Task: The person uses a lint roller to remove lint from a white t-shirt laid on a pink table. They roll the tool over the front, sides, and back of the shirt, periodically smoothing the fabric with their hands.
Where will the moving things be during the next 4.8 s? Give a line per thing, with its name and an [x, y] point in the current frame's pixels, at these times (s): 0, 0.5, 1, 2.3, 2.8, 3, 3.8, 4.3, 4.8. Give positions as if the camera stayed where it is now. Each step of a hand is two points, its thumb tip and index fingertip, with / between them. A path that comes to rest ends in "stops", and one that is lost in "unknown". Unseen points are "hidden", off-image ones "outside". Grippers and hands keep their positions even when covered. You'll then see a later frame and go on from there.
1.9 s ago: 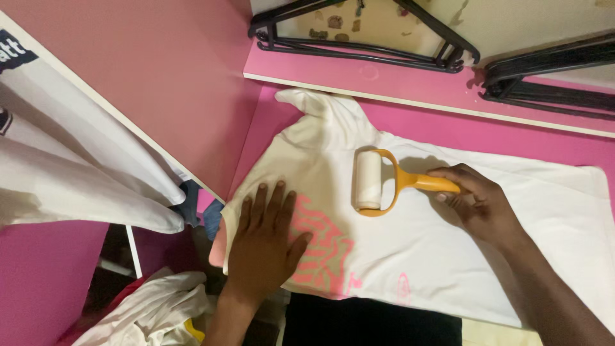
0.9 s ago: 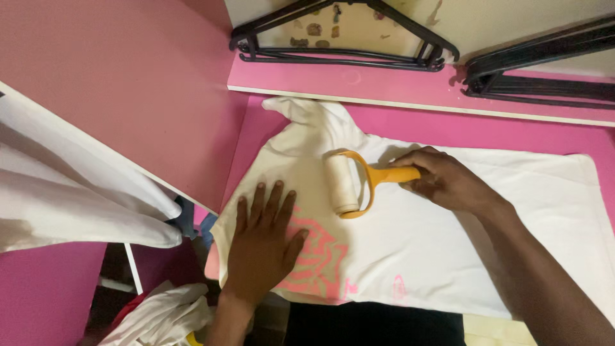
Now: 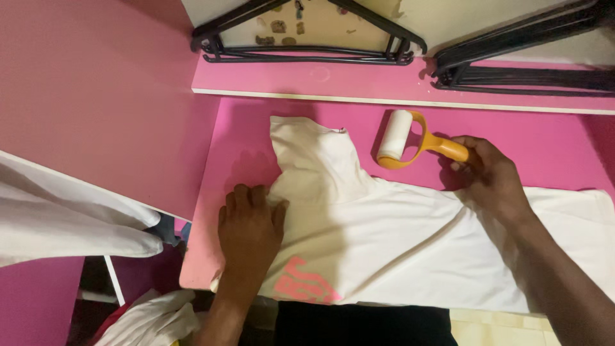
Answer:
white t-shirt with pink print: [404, 245] [398, 242] [391, 250] [390, 248] [380, 258] [387, 255] [396, 250] [384, 253] [363, 252]
lint roller with orange handle: [421, 141] [422, 137] [422, 137] [422, 137] [422, 137] [422, 137] [422, 137] [356, 177] [252, 201]
left hand: [283, 204]/[262, 196] [258, 193]/[254, 171] [262, 176]/[240, 160] [279, 159]/[278, 137] [287, 225]/[268, 187] [289, 185]/[284, 156] [263, 204]/[251, 170] [240, 244]/[227, 233] [234, 250]/[225, 247]
right hand: [459, 179]/[454, 151] [375, 194]/[368, 182] [376, 173]/[368, 157] [349, 163]/[339, 131] [360, 209]/[365, 170] [329, 189]/[322, 156] [432, 174]/[428, 138] [398, 189]/[380, 165] [302, 202]/[283, 185]

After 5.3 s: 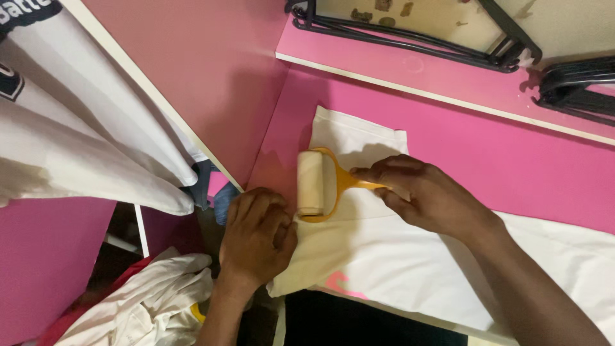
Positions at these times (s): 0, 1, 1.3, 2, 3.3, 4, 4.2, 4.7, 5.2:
white t-shirt with pink print: [428, 261] [429, 259] [425, 256] [424, 255] [441, 258] [450, 260] [457, 260] [461, 264] [486, 253]
lint roller with orange handle: [336, 182] [344, 167] [388, 155] [347, 134] [418, 172] [504, 169] [575, 165] outside outside
left hand: [292, 226]/[286, 219] [292, 229]/[288, 221] [292, 233]/[296, 207] [294, 231]/[303, 207] [333, 167]/[334, 135] [334, 165]/[337, 133] [338, 163]/[339, 133] [340, 239]/[327, 183] [359, 158]/[357, 159]
right hand: [387, 196]/[364, 174] [393, 187]/[374, 161] [432, 165]/[411, 145] [386, 159]/[364, 125] [422, 186]/[419, 163] [490, 190]/[494, 163] [556, 195]/[570, 167] [567, 300]/[595, 269] outside

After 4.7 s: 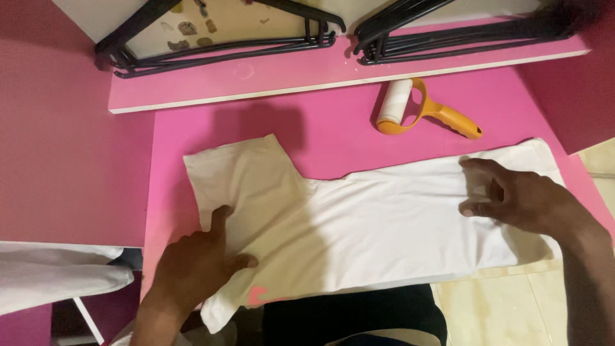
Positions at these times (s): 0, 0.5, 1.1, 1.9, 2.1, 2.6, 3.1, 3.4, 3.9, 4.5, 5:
white t-shirt with pink print: [370, 226] [370, 213] [331, 197] [334, 127] [337, 140] [345, 201] [337, 184] [329, 166] [324, 161] [314, 153] [332, 158]
left hand: [253, 260]/[224, 213] [222, 184]/[222, 186] [234, 228]/[214, 219] [255, 138]/[245, 115] [227, 194]/[216, 170] [179, 230]/[190, 232] [267, 156]/[245, 121] [250, 153]/[241, 127] [241, 215]/[239, 187] [261, 196]/[231, 161] [246, 220]/[244, 187]
right hand: [466, 210]/[479, 172] [500, 148]/[485, 152] [460, 200]/[449, 188] [435, 141]/[436, 140] [497, 148]/[493, 151] [480, 174]/[472, 168] [376, 177]/[382, 134] [365, 169]/[369, 145] [340, 301]/[335, 301] [319, 206]/[315, 159] [394, 148]/[391, 138]

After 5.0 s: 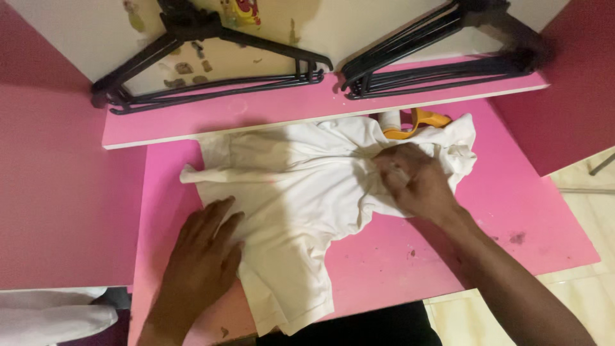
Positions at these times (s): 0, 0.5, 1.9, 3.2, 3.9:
white t-shirt with pink print: [322, 183] [331, 180] [308, 180] [301, 183] [295, 180]
lint roller with orange handle: [410, 122] [416, 120] [310, 224] [290, 233] [271, 233]
left hand: [239, 245]/[237, 212] [316, 240]/[301, 192] [241, 309]/[224, 266] [226, 275]/[197, 228] [187, 265]/[171, 234]
right hand: [380, 173]/[377, 164] [444, 140]/[445, 112] [330, 239]/[330, 241] [329, 236]/[315, 204] [319, 228]/[305, 206]

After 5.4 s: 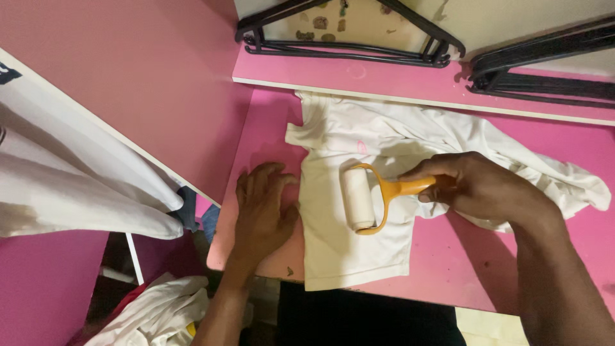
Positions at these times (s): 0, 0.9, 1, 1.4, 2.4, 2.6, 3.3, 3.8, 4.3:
white t-shirt with pink print: [408, 154] [411, 156] [411, 156] [415, 160] [414, 164] [413, 165] [404, 188] [399, 184] [393, 182]
lint roller with orange handle: [384, 192] [401, 198] [435, 193] [358, 234] [397, 234] [393, 234] [449, 227] [333, 221] [324, 213]
left hand: [293, 207]/[292, 179] [313, 233]/[307, 185] [312, 233]/[306, 184] [304, 217]/[303, 181] [298, 210]/[292, 176] [315, 245]/[317, 209] [293, 251]/[292, 242] [267, 194]/[274, 169] [243, 188]/[242, 160]
right hand: [419, 198]/[399, 180] [439, 206]/[413, 189] [473, 194]/[452, 176] [402, 225]/[378, 214] [429, 239]/[410, 221] [436, 239]/[413, 214] [486, 248]/[477, 227] [368, 237]/[350, 212] [379, 228]/[338, 207]

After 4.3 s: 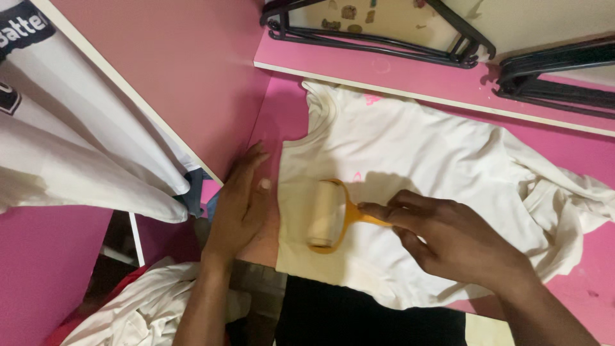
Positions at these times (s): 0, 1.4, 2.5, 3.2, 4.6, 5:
white t-shirt with pink print: [418, 187] [402, 194] [422, 198] [425, 203] [422, 191] [426, 190]
lint roller with orange handle: [346, 214] [350, 168] [411, 159] [372, 154] [457, 208] [419, 227]
left hand: [262, 182]/[263, 154] [264, 186]/[265, 156] [295, 199]/[286, 163] [308, 187]/[314, 154] [352, 174]/[354, 149] [370, 243]/[366, 178]
right hand: [403, 234]/[361, 209] [398, 178]/[376, 153] [452, 165]/[447, 139] [416, 175]/[405, 148] [503, 231]/[481, 204] [468, 242]/[451, 218]

